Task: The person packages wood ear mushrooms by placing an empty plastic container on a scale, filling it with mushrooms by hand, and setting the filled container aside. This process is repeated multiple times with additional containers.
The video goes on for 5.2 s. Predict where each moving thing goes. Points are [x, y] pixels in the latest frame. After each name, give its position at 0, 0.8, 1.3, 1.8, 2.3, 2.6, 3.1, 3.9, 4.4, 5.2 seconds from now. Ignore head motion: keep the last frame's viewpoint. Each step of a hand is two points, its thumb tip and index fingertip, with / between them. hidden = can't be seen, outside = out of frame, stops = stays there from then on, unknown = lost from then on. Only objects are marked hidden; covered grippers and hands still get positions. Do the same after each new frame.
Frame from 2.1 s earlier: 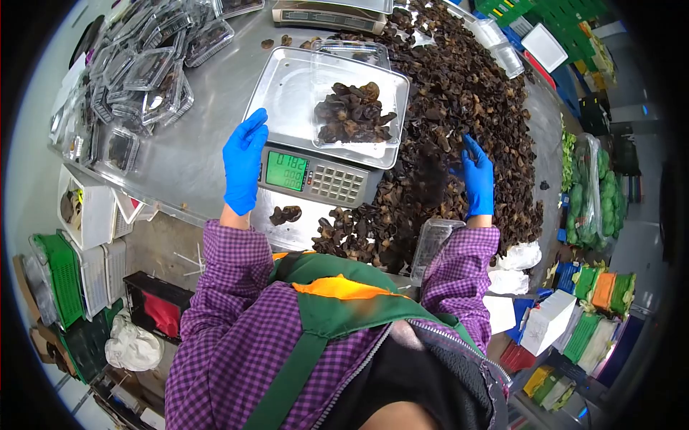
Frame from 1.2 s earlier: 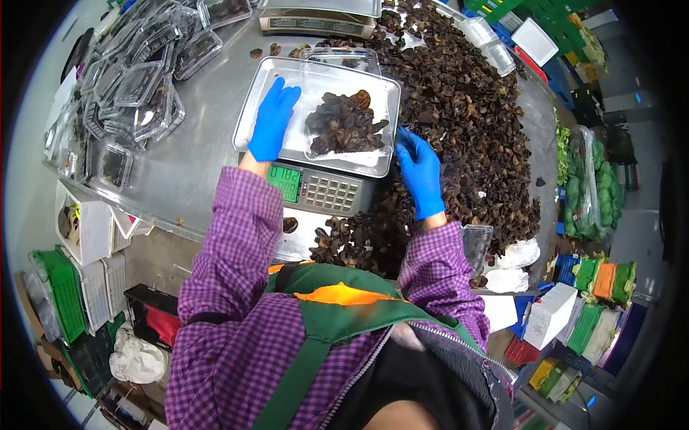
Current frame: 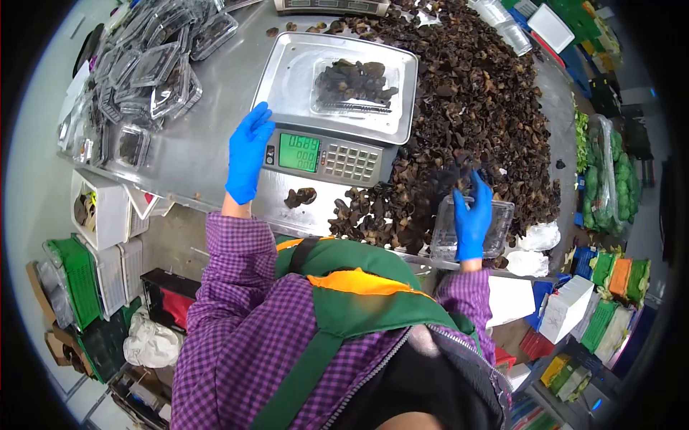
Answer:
clear plastic clamshell container: [354, 87] [354, 87] [351, 85] outside hidden hidden hidden hidden hidden hidden
clear plastic clamshell container: [474, 229] [477, 228] [474, 220] [475, 125] [439, 101] [383, 66] [348, 76] [369, 74] [373, 84] [361, 85]
clear plastic clamshell container: [474, 229] [477, 228] [474, 219] [474, 128] [427, 108] [458, 159] [448, 195] stops
handful of wood ear mushrooms: hidden hidden hidden hidden hidden hidden hidden [458, 91] [420, 92] [358, 97]
left hand: [270, 123]/[263, 105] [303, 100]/[298, 81] [339, 68]/[338, 62] [164, 13]/[161, 6] [414, 98]/[425, 64] [347, 39]/[350, 31] [309, 81]/[299, 66] [334, 92]/[324, 68] [344, 103]/[330, 72] [308, 101]/[306, 84]
right hand: [459, 191]/[475, 173] [455, 224]/[457, 221] [470, 227]/[479, 232] [476, 175]/[479, 165] [432, 147]/[437, 134] [459, 218]/[469, 201] [491, 177]/[493, 164] [471, 93]/[468, 77] [435, 83]/[427, 70] [442, 110]/[459, 89]

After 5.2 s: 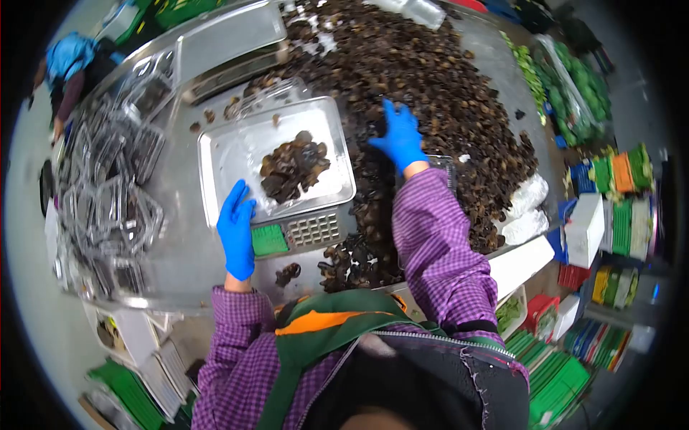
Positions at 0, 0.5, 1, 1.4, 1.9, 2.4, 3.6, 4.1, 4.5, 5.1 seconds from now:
clear plastic clamshell container: [289, 156] [289, 156] [289, 156] [289, 156] [289, 156] [288, 152] [295, 166] [293, 170] [293, 170] [291, 176]
clear plastic clamshell container: [442, 172] [442, 172] [442, 172] [442, 172] [442, 172] [442, 172] [442, 172] [425, 225] [408, 241] [405, 231]
few wood ear mushrooms: hidden [389, 129] [309, 142] [313, 151] [313, 151] [313, 151] hidden hidden hidden hidden
left hand: [248, 204]/[240, 186] [239, 211]/[234, 194] [233, 215]/[229, 197] [223, 217]/[220, 200] [233, 199]/[228, 180] [226, 137]/[229, 123] [267, 208]/[249, 176] [225, 226]/[217, 206] [235, 212]/[228, 190] [267, 167]/[258, 154]
right hand: [377, 140]/[385, 110] [384, 143]/[388, 124] [295, 161]/[299, 129] [377, 148]/[363, 149] [390, 179]/[385, 167] [368, 174]/[366, 159] [343, 171]/[339, 167] [410, 255]/[407, 239] [389, 270]/[391, 246] [365, 281]/[374, 241]

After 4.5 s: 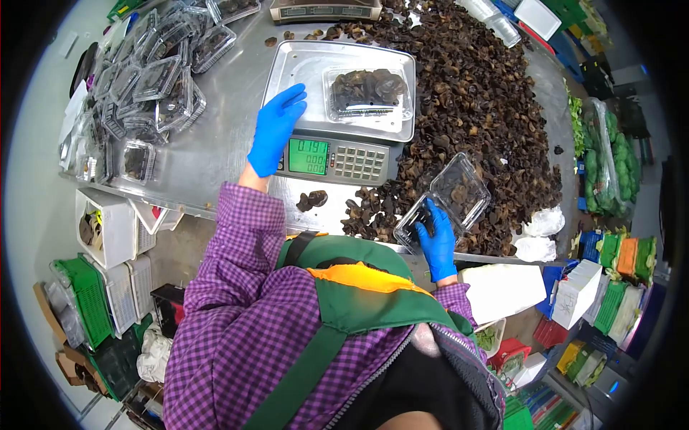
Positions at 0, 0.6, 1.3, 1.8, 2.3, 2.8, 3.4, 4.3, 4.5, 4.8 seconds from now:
clear plastic clamshell container: [367, 95] [366, 97] [351, 92] [351, 92] [351, 92] [351, 92] [359, 91] [152, 21] [135, 24] hidden
clear plastic clamshell container: [442, 204] [441, 194] [439, 192] [439, 193] [439, 194] [439, 193] [442, 195] [463, 168] [439, 111] [376, 85]
left hand: [303, 104]/[302, 86] [345, 83]/[337, 73] [253, 104]/[254, 92] [253, 105]/[253, 92] [254, 107]/[255, 96] [257, 107]/[258, 95] [326, 87]/[313, 69] [117, 46]/[120, 40] [121, 54]/[121, 49] [250, 54]/[252, 44]
right hand: [416, 226]/[427, 201] [390, 229]/[409, 195] [388, 227]/[408, 193] [388, 223]/[408, 192] [387, 223]/[408, 192] [386, 222]/[408, 191] [387, 218]/[409, 190] [428, 196]/[431, 181] [417, 153]/[418, 137] [339, 119]/[343, 87]

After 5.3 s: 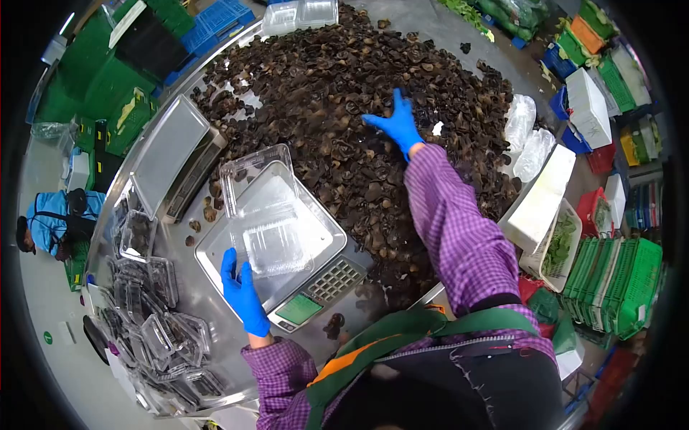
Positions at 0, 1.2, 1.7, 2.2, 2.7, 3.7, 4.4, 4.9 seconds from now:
clear plastic clamshell container: [269, 215] [260, 231] [265, 230] [275, 236] stops
handful of wood ear mushrooms: hidden [362, 165] [271, 253] [285, 245] stops
few wood ear mushrooms: hidden hidden hidden [358, 181] [331, 192] [286, 243] hidden hidden
left hand: [247, 267]/[230, 252] [253, 284]/[237, 266] [270, 286]/[252, 268] [273, 282]/[256, 267] [272, 281]/[256, 266] [269, 289]/[250, 273] [247, 301]/[237, 287] [250, 304]/[240, 289]
right hand: [361, 123]/[393, 89] [352, 191]/[342, 164] [276, 271]/[248, 239] [356, 194]/[351, 171] [318, 211]/[314, 192] [374, 215]/[370, 201] [348, 222]/[340, 209] [285, 255]/[266, 232]

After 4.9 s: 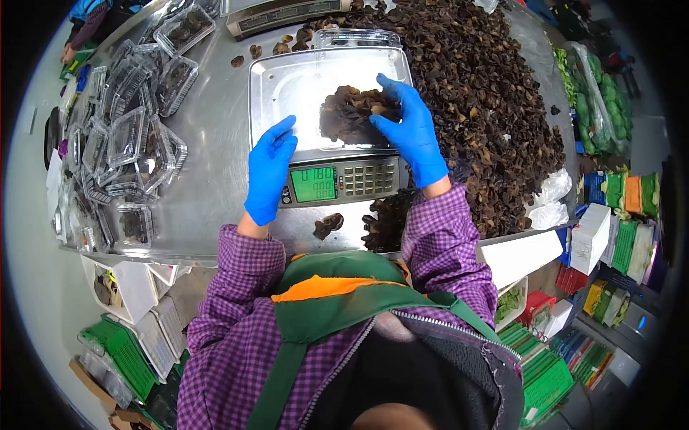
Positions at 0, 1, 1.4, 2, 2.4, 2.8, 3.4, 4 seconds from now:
clear plastic clamshell container: [358, 99] [358, 99] [358, 99] [365, 92] [371, 115] [362, 119] [360, 111] [360, 111]
left hand: [294, 140]/[291, 120] [292, 145]/[290, 126] [298, 112]/[293, 92] [306, 61]/[309, 49] [311, 113]/[302, 91] [313, 143]/[304, 112] [285, 159]/[272, 137] [252, 187]/[237, 171]
right hand: [381, 116]/[384, 84] [439, 170]/[439, 161] [445, 174]/[440, 165] [447, 163]/[441, 160] [416, 122]/[400, 139] [398, 129]/[393, 130] [436, 159]/[439, 144] [444, 227]/[447, 216]

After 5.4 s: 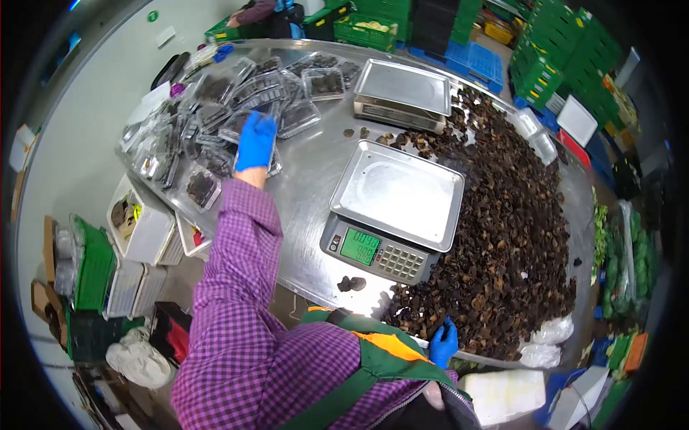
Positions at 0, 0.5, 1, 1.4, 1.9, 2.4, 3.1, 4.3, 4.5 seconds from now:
stack of clear plastic containers: [535, 135] [535, 135] [535, 135] [535, 135] [535, 135] [535, 135] [531, 135] [567, 259] [562, 278]
left hand: [254, 119]/[259, 115] [361, 165]/[362, 154] [446, 319]/[455, 306] [434, 332]/[443, 324] [437, 334]/[447, 326] [439, 330]/[443, 323] [440, 329]/[438, 321] [457, 334]/[460, 320] [500, 346]/[508, 334]
right hand: [443, 327]/[447, 320] [445, 329]/[449, 322] [442, 338]/[448, 330] [482, 378]/[480, 376] [539, 348]/[539, 341] [568, 202]/[563, 200] [541, 154]/[543, 153] [581, 285]/[575, 277] [576, 302]/[576, 288]

